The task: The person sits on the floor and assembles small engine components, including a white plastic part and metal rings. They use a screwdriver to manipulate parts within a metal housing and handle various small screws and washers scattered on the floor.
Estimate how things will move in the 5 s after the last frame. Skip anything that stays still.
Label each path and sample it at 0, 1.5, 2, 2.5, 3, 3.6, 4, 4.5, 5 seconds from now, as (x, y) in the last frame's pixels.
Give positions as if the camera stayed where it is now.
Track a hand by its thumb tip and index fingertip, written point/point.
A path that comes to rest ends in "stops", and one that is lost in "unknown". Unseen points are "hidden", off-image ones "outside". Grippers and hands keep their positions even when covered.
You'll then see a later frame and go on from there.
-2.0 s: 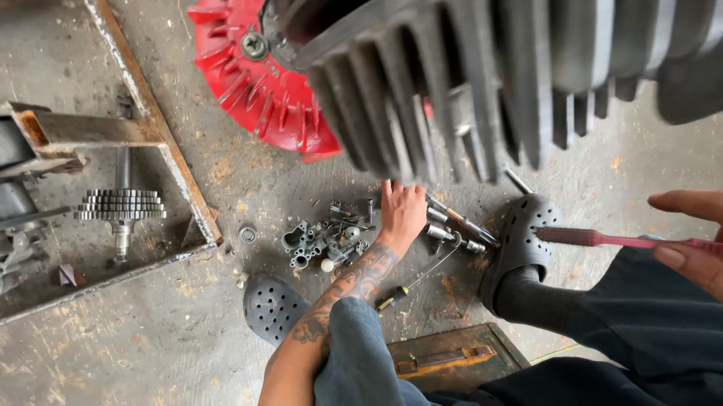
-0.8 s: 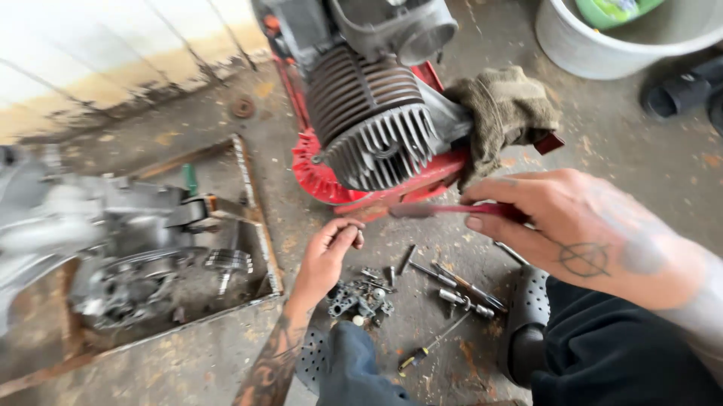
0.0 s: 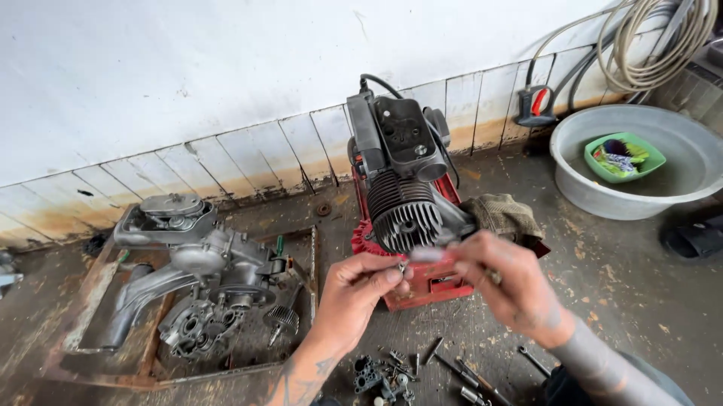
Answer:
pink toothbrush: (461, 259) (448, 266) (446, 274) (448, 278) (453, 269) (446, 276) (448, 276) stops
small metal spring: (402, 267) (393, 278) (397, 280) (400, 280) (398, 276) (392, 284) stops
left hand: (397, 278)/(401, 262) (393, 293)/(393, 265) (397, 294)/(394, 275) (399, 293)/(397, 279) (398, 291)/(394, 273) (396, 298)/(389, 281) stops
right hand: (458, 271)/(449, 260) (458, 280)/(449, 265) (456, 286)/(447, 271) (457, 290)/(450, 277) (464, 284)/(456, 266) (460, 288)/(451, 270) (464, 289)/(453, 271) (469, 286)/(460, 269) (468, 287)/(459, 271)

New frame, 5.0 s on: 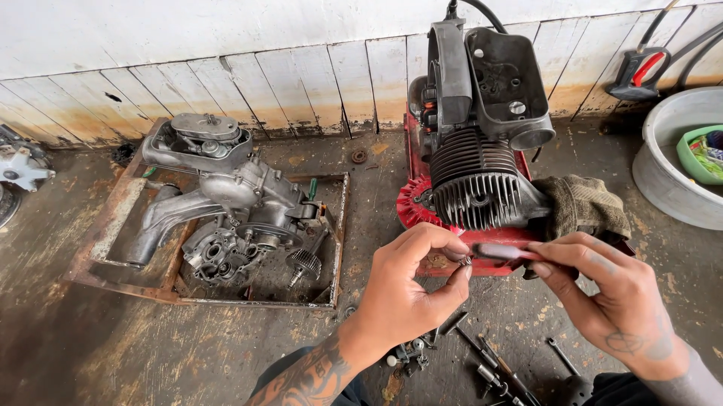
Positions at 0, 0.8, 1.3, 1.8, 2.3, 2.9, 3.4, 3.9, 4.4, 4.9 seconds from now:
left hand: (462, 276)/(464, 253) (463, 278)/(461, 251) (467, 280)/(461, 251) (467, 279)/(460, 254) (462, 275)/(451, 240) (463, 277)/(450, 235) (466, 276)/(449, 227) (459, 269)/(465, 242) (446, 254)/(453, 251) (452, 265)/(460, 251)

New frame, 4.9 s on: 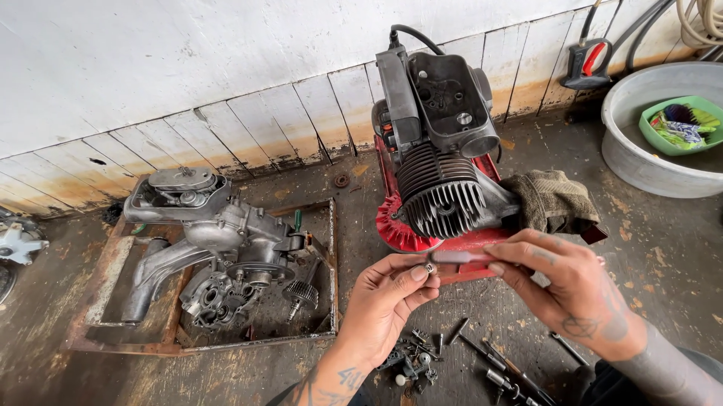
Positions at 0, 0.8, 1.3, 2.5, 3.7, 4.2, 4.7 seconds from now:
pink toothbrush: (483, 257) (485, 271) (485, 272) (566, 345) (600, 397) (583, 398) (600, 398)
small metal spring: (429, 267) (423, 264) (432, 276) (374, 321) (402, 323) hidden hidden
left hand: (419, 274)/(426, 259) (412, 269)/(418, 259) (422, 282)/(427, 265) (364, 326)/(372, 322) (402, 327)/(401, 324) (403, 328)/(407, 329) (399, 329)/(408, 324)
right hand: (497, 273)/(491, 254) (498, 282)/(486, 263) (500, 284)/(488, 263) (581, 350)/(569, 338) outside/(612, 404) outside/(589, 393) outside/(608, 392)

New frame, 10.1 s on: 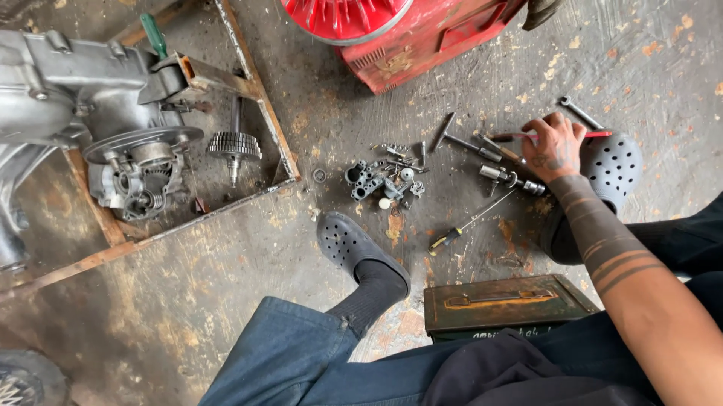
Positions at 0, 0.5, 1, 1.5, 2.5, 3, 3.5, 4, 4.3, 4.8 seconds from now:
pink toothbrush: (548, 136) (549, 121) stops
grey metal carburetor cover: (392, 189) (392, 189) (392, 189) (396, 184) (341, 229) (336, 230) (335, 232) stops
right hand: (523, 139)/(527, 127) (427, 173)/(427, 165) (406, 188)/(412, 178) (395, 195)/(406, 181) (416, 176)/(416, 169) (406, 199)/(407, 192) (419, 158)/(418, 153) (407, 165)/(407, 161) (407, 165)/(408, 163) (381, 147)/(382, 144)

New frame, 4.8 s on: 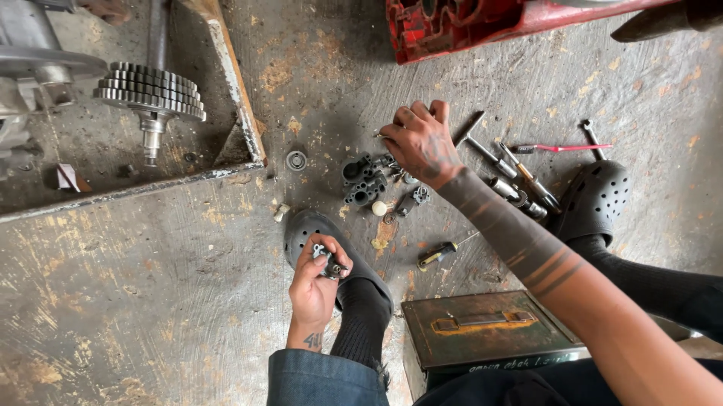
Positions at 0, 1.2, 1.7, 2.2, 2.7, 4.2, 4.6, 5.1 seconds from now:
grey metal carburetor cover: (329, 263) (336, 262) (343, 263) (346, 261) (321, 251) (345, 258) stops
small brass float needle: (378, 135) (366, 262) (363, 268) (363, 262) (333, 260) (361, 262) (363, 262) (368, 264)
round white plastic float: (378, 208) (378, 208) (378, 208) (378, 208) (378, 208) (409, 197) (417, 205) (432, 212)
left hand: (323, 257)/(332, 246) (329, 257)/(339, 240) (340, 255)/(350, 239) (340, 250)/(353, 239) (303, 240)/(329, 228) (343, 249)/(341, 237) (348, 250)/(346, 237) (355, 251)/(351, 237)
right hand: (384, 139)/(388, 135) (377, 273)/(372, 261) (372, 280)/(367, 266) (376, 276)/(361, 267) (448, 178)/(444, 154) (411, 219)/(405, 209) (423, 222)/(401, 220) (438, 233)/(417, 229)

